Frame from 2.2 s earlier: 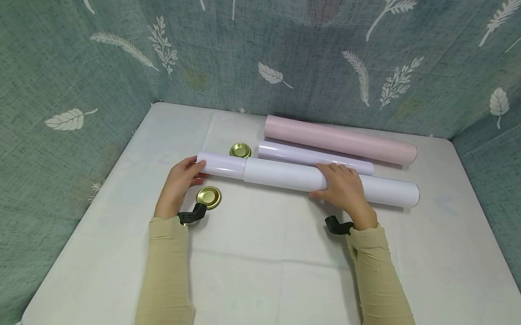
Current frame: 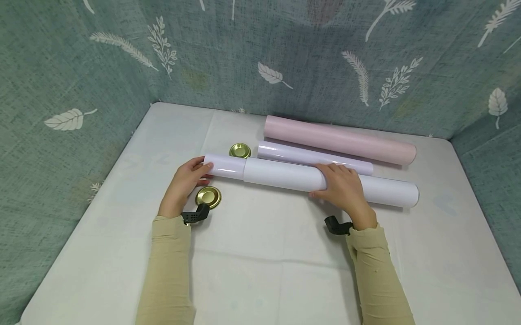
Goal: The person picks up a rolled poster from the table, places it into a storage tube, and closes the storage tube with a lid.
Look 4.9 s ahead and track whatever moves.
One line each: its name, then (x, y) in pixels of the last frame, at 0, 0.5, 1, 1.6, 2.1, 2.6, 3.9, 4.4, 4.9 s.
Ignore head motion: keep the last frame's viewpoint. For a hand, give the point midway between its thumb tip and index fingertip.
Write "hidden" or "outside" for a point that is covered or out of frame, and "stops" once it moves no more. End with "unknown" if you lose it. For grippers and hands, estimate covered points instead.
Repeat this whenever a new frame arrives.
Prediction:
left hand: (199, 161) (201, 161) (204, 161) (207, 161) (210, 162) (213, 163) (211, 159) (214, 160) (218, 161)

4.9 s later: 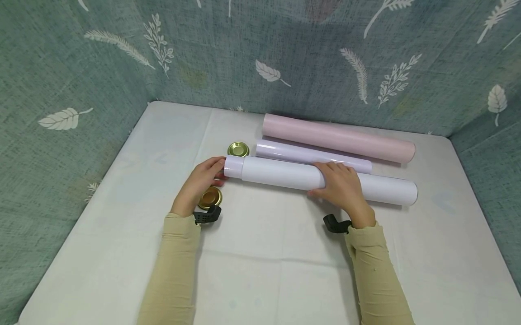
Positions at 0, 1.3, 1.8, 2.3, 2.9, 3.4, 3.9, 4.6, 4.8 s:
left hand: (216, 160) (222, 161) (227, 162) (228, 162) (230, 163) stops

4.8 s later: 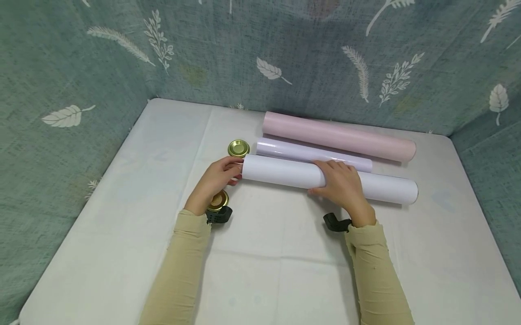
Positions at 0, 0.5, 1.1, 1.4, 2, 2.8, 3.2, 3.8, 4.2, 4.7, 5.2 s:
gold metal lid: (217, 200) (217, 200) (217, 200) (219, 196) (226, 182) (227, 176) (227, 168) (228, 165) (233, 168) (238, 171) (237, 172)
left hand: (233, 164) (213, 162) (207, 184) (211, 186) (209, 174) (221, 175) (221, 163) (222, 169) (221, 164) (229, 166) (230, 159)

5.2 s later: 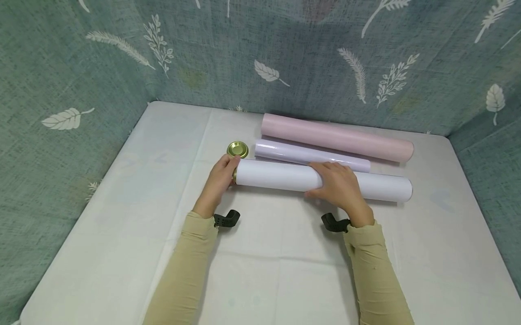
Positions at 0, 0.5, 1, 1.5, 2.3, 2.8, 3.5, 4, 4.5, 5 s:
white storage tube: (324, 181) (323, 180) (323, 180) (323, 181) (323, 184) (325, 187) (327, 191) stops
left hand: (228, 160) (232, 154) (234, 157) (236, 159) (232, 159) (231, 161) (228, 163) (230, 157) (236, 147) (243, 149)
right hand: (297, 180) (295, 180) (295, 180) (297, 181) (295, 184) (296, 186) (297, 190) (299, 188) (305, 182) (301, 170)

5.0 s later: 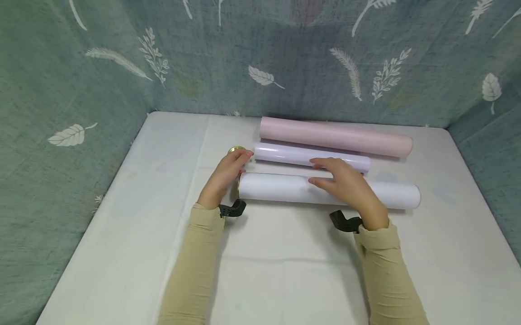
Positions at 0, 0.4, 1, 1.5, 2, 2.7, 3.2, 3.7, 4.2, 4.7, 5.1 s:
rolled lavender poster: (312, 158) (311, 157) (312, 159) (305, 161) (305, 166) (297, 162) (294, 170) (293, 170) (286, 168) (243, 150) (244, 150)
pink storage tube: (335, 137) (335, 137) (336, 137) (336, 140) (338, 145) (335, 143) (329, 157) stops
left hand: (242, 153) (247, 156) (247, 156) (240, 156) (242, 156) (233, 151) (230, 158) (232, 159) (234, 155) (217, 145) (205, 141)
right hand: (300, 171) (307, 149) (314, 131) (314, 136) (312, 144) (319, 145) (315, 158) stops

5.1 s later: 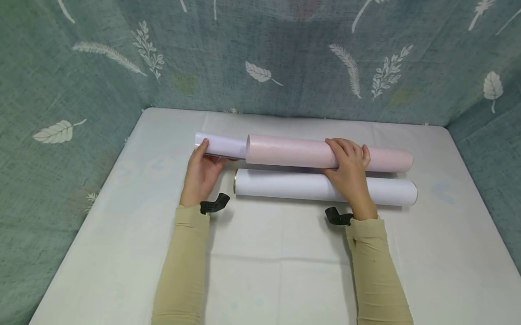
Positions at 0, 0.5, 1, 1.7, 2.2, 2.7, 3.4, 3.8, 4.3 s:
rolled lavender poster: (240, 148) (242, 152) (238, 152) (209, 136) (199, 136) (191, 140) (185, 147) (184, 153) (189, 150)
left hand: (200, 139) (198, 139) (191, 141) (160, 144) (150, 147) (143, 149) (135, 151) (137, 149) (142, 146)

